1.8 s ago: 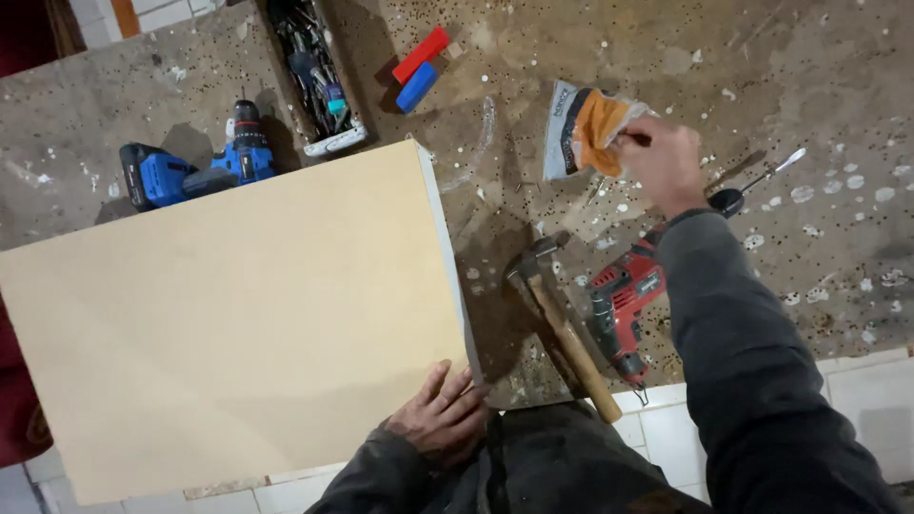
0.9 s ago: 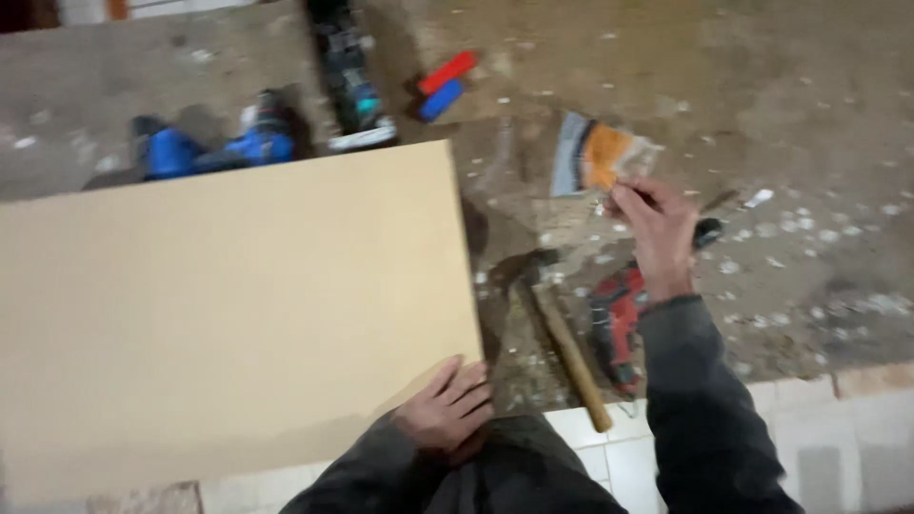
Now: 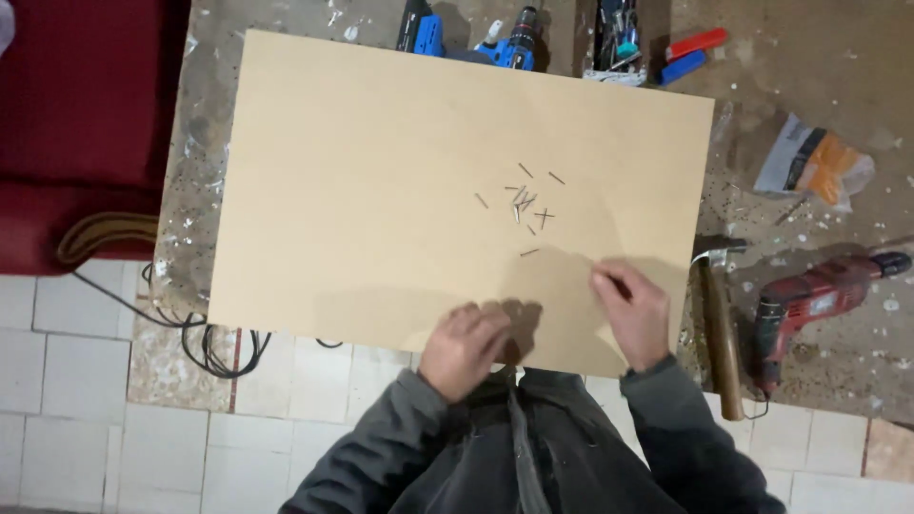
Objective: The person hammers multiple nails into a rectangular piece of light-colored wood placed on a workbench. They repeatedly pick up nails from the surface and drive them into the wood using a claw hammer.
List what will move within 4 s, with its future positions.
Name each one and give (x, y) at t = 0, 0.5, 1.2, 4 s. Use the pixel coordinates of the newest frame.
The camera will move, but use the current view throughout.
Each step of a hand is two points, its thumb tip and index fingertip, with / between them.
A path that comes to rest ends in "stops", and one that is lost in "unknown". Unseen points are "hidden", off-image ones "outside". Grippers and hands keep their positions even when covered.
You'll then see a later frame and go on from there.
claw hammer with wooden handle: (720, 323) (720, 323) (728, 289) hidden
left hand: (505, 337)/(504, 322) (540, 262)/(541, 253) (558, 373)/(560, 362) (732, 355)/(740, 350)
right hand: (599, 278)/(598, 269) (653, 370)/(652, 357) (726, 357)/(757, 340) unknown

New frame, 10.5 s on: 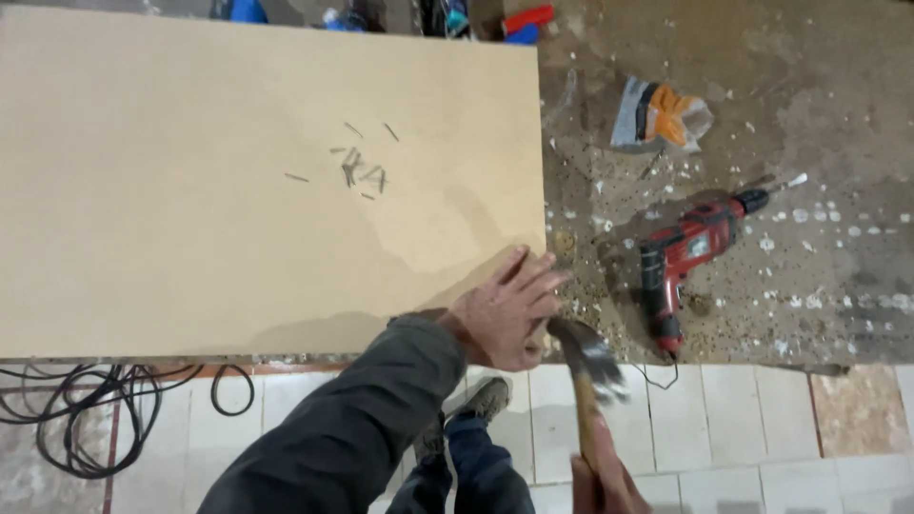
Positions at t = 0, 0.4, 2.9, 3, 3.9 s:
claw hammer with wooden handle: (587, 404) (577, 403) hidden hidden (295, 427)
left hand: (535, 351)/(553, 296) (535, 356)/(552, 300) (54, 358)/(58, 346) (47, 357)/(52, 345) (66, 360)/(69, 345)

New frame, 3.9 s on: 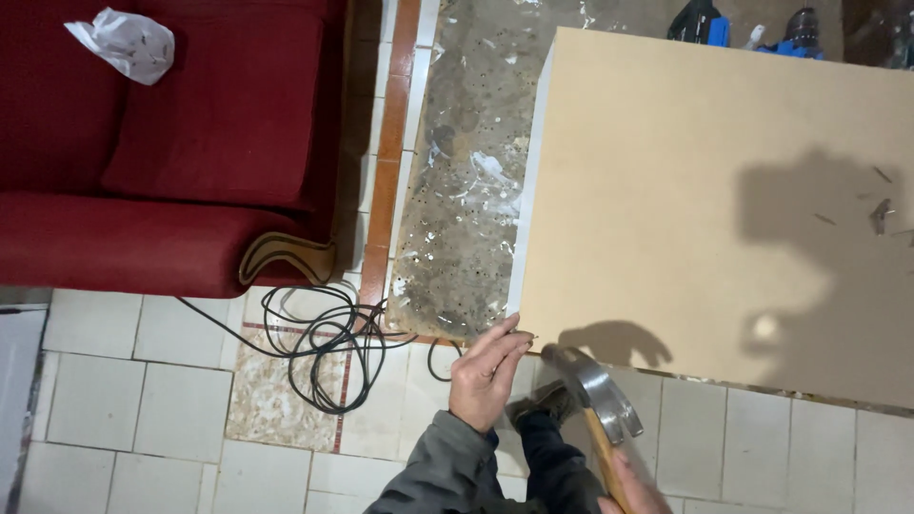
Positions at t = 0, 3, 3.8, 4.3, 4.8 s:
claw hammer with wooden handle: (601, 435) hidden (644, 427) (612, 425) (594, 372)
left hand: (520, 349)/(524, 336) (527, 344)/(521, 319) (527, 343)/(524, 321) (531, 343)/(526, 319) (529, 340)/(511, 309)

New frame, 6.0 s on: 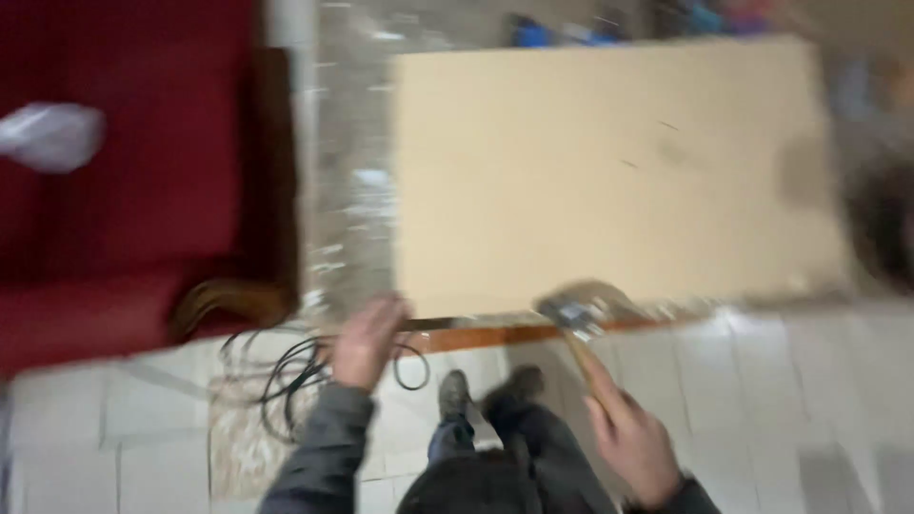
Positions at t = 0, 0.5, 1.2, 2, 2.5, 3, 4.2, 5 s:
claw hammer with wooden handle: (588, 357) (645, 387) (757, 455) (801, 414) (823, 358) (817, 353) (780, 390) (777, 407)
left hand: (395, 333)/(402, 309) (450, 317)/(459, 302) (782, 304)/(792, 289) (848, 323)/(855, 305) (775, 278)/(786, 245) (675, 216)/(671, 208) (685, 183)/(679, 171) (656, 276)/(660, 264)
right hand: (591, 404)/(596, 359) (648, 436)/(659, 387) (738, 497)/(774, 460) (793, 465)/(815, 425) (834, 407)/(842, 364) (827, 399)/(837, 357) (798, 446)/(799, 401) (795, 463)/(799, 415)

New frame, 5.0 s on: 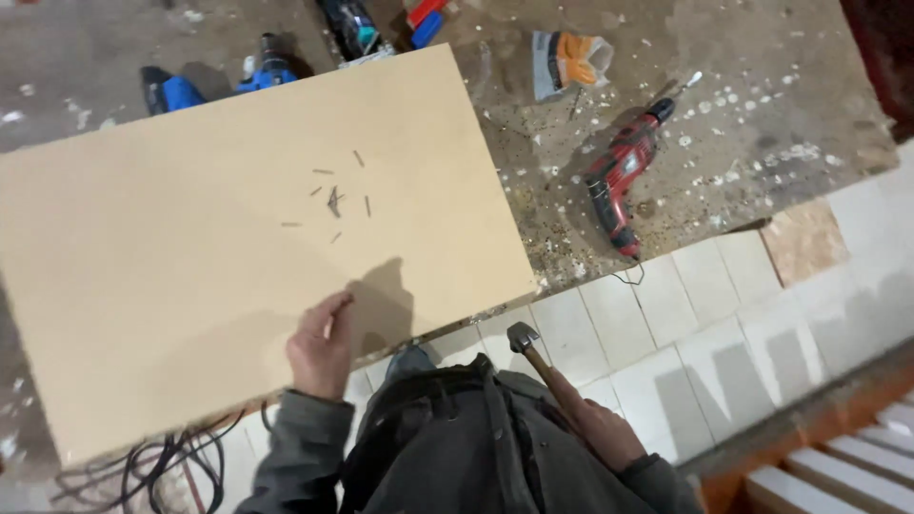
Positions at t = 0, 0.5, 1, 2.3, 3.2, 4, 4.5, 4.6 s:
claw hammer with wooden handle: (544, 371) (554, 384) (563, 402) (550, 409) (503, 347) (515, 348) (521, 345) (536, 358)
single small nail: (348, 291) (399, 399) (392, 342) (437, 300) (440, 300) (440, 305) stops
left hand: (342, 310)/(342, 296) (408, 399)/(401, 392) (395, 353)/(390, 349) (433, 306)/(435, 299) (438, 306)/(439, 299) stops
right hand: (563, 420)/(562, 372) (586, 421)/(572, 378) (598, 442)/(583, 398) (576, 457)/(566, 404) (513, 395)/(514, 351) (529, 399)/(534, 355) (534, 400)/(534, 359) (537, 403)/(541, 367)

